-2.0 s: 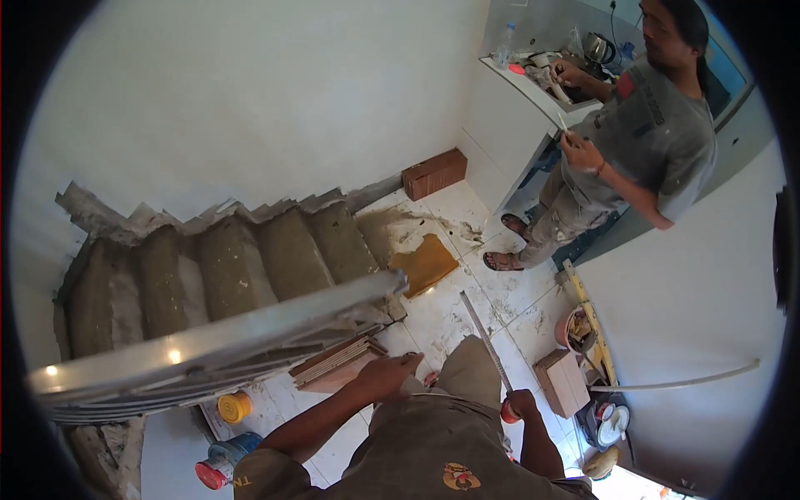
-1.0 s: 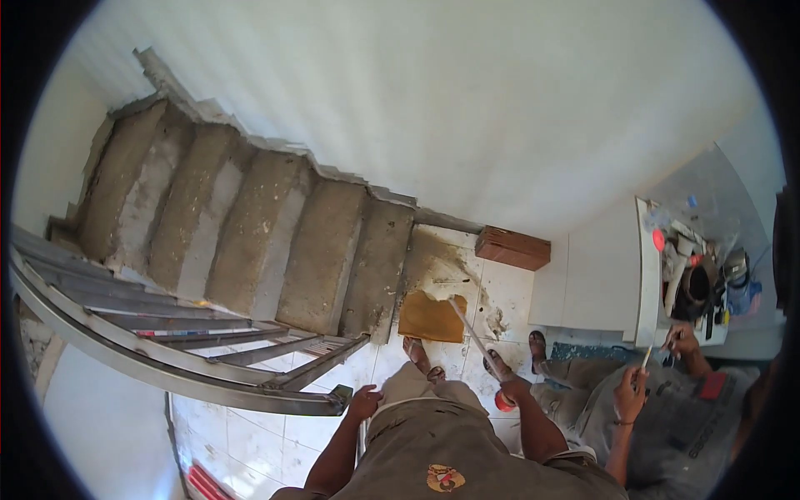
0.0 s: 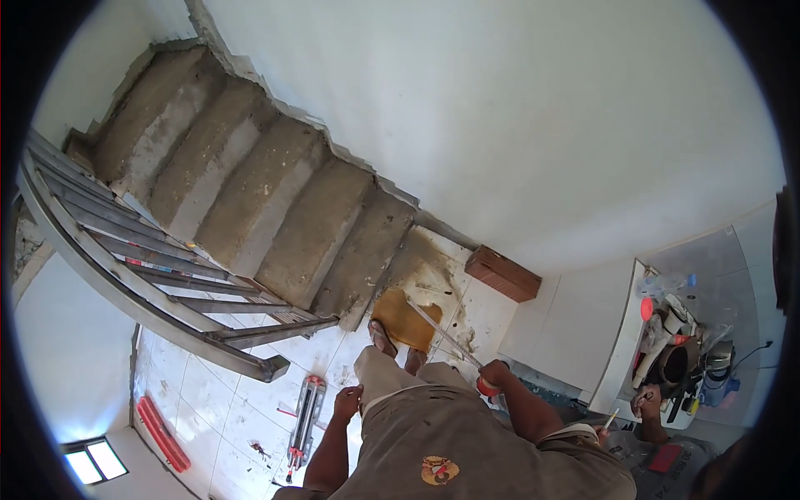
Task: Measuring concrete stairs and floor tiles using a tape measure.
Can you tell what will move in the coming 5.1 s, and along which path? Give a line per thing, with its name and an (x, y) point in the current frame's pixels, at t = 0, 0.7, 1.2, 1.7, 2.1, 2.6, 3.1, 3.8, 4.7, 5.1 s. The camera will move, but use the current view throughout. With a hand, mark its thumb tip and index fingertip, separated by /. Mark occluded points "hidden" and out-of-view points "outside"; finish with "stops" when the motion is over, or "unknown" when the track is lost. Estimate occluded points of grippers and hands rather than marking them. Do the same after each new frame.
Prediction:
red tape measure: (488, 386) (485, 372) (491, 370) (459, 289) (424, 230) (334, 171) (317, 165) (287, 146) (288, 154) (317, 155)
left hand: (361, 386)/(360, 391) (367, 395)/(361, 398) (335, 367)/(335, 365) (331, 392)/(333, 390) (369, 359)/(372, 361) (328, 308)/(332, 315) unknown
right hand: (481, 375)/(483, 375) (476, 364)/(479, 362) (478, 361)/(482, 362) (444, 269)/(445, 268) (407, 215)/(412, 224) (317, 159)/(320, 169) (301, 158)/(304, 165) (274, 131)/(275, 141) (274, 140)/(275, 150) (298, 146)/(303, 155)

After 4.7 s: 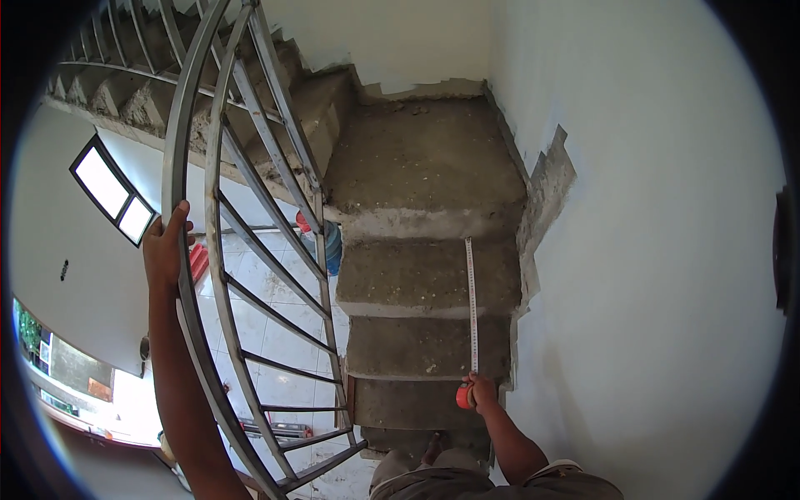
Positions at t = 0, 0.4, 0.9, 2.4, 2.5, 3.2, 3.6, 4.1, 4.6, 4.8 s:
red tape measure: (465, 396) (476, 422) (520, 364) (441, 49) (439, 60) (385, 131) (498, 179) (443, 163) (400, 169) (424, 175)
left hand: (184, 203)/(183, 217) (190, 197)/(188, 213) (258, 256)/(229, 241) (345, 214)/(340, 210) (345, 211)/(339, 207) (318, 176)/(315, 169) (317, 184)/(315, 175) (319, 191)/(314, 179) stops
right hand: (472, 372)/(464, 378) (477, 397)/(472, 405) (505, 341)/(514, 343) (423, 30)/(424, 30) (417, 43)/(416, 43) (382, 124)/(384, 119) (500, 201)/(505, 204) (437, 166)/(440, 165) (395, 167)/(399, 166) (417, 178)/(419, 175)

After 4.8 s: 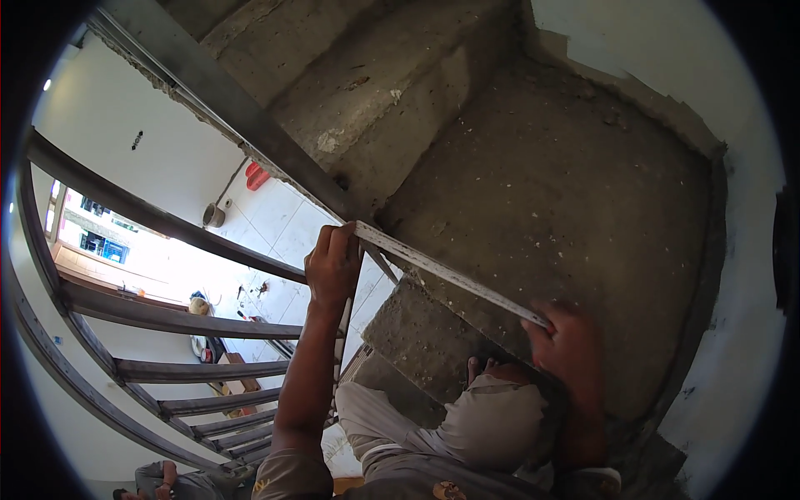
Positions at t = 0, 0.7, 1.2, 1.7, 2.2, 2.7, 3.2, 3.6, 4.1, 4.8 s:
red tape measure: (540, 335) (586, 377) (560, 373) (549, 371) (539, 370) (532, 366) (522, 367) (521, 366) (518, 359) (512, 352)
left hand: (357, 235)/(354, 228) (355, 235)/(347, 235) (368, 260)/(359, 256) (381, 271)/(368, 259) (369, 266)/(368, 261) (370, 266)/(370, 259) (383, 269)/(380, 265) (380, 267)/(379, 265) (380, 262)/(378, 256) (372, 251)/(373, 252)
right hand: (528, 326)/(540, 311) (583, 356)/(583, 353) (557, 356)/(557, 350) (549, 349)/(550, 345) (541, 344)/(541, 340) (534, 342)/(536, 337) (526, 341)/(527, 337) (523, 336)/(523, 331) (519, 330)/(519, 329) (514, 327)/(518, 330)

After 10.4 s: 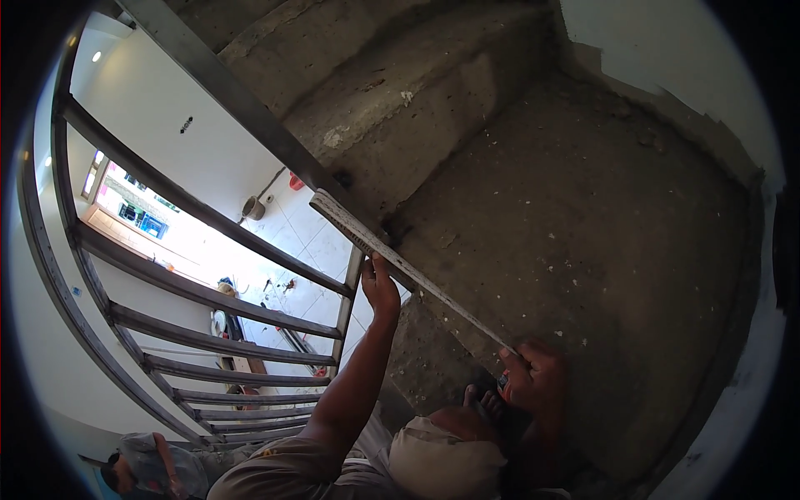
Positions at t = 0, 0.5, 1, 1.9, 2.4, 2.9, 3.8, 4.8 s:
red tape measure: (505, 381) (519, 375) (443, 193) (444, 183) (448, 180) (448, 173) (452, 206) (509, 379)
left hand: (375, 253)/(386, 256) (384, 248)/(392, 255) (395, 244)/(400, 252) (399, 245)/(403, 251) (402, 247)/(404, 251) (401, 246)/(406, 249) (396, 258)/(395, 257) (378, 254)/(358, 246)
right hand: (509, 353)/(518, 362) (518, 347)/(527, 361) (544, 335)/(553, 345) (543, 350)/(546, 341) (541, 346)/(542, 342) (532, 337)/(529, 342) (558, 339)/(557, 351) (520, 357)/(521, 364)

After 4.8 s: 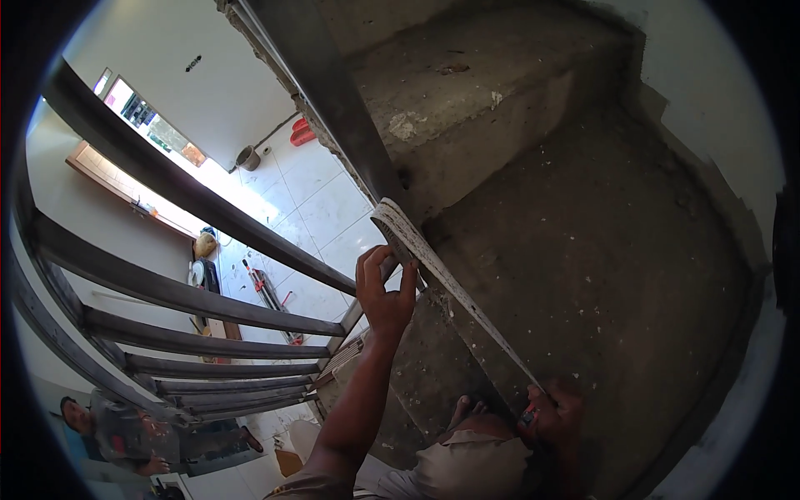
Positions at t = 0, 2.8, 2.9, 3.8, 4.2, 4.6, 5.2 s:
red tape measure: (530, 416) (526, 413) (525, 413) (520, 409) (543, 405) (559, 398) (555, 394)
left hand: (411, 262)/(391, 251) (407, 264)/(387, 248) (411, 263)/(389, 248) (414, 274)/(382, 243) (416, 306)/(401, 279) (430, 280)/(430, 274) (426, 274)/(427, 274)
right hand: (536, 391)/(534, 396) (537, 396)/(536, 392) (538, 395)/(537, 391) (547, 374)/(551, 384) (559, 374)/(559, 383) (558, 376)/(561, 383) (555, 384)/(559, 391)

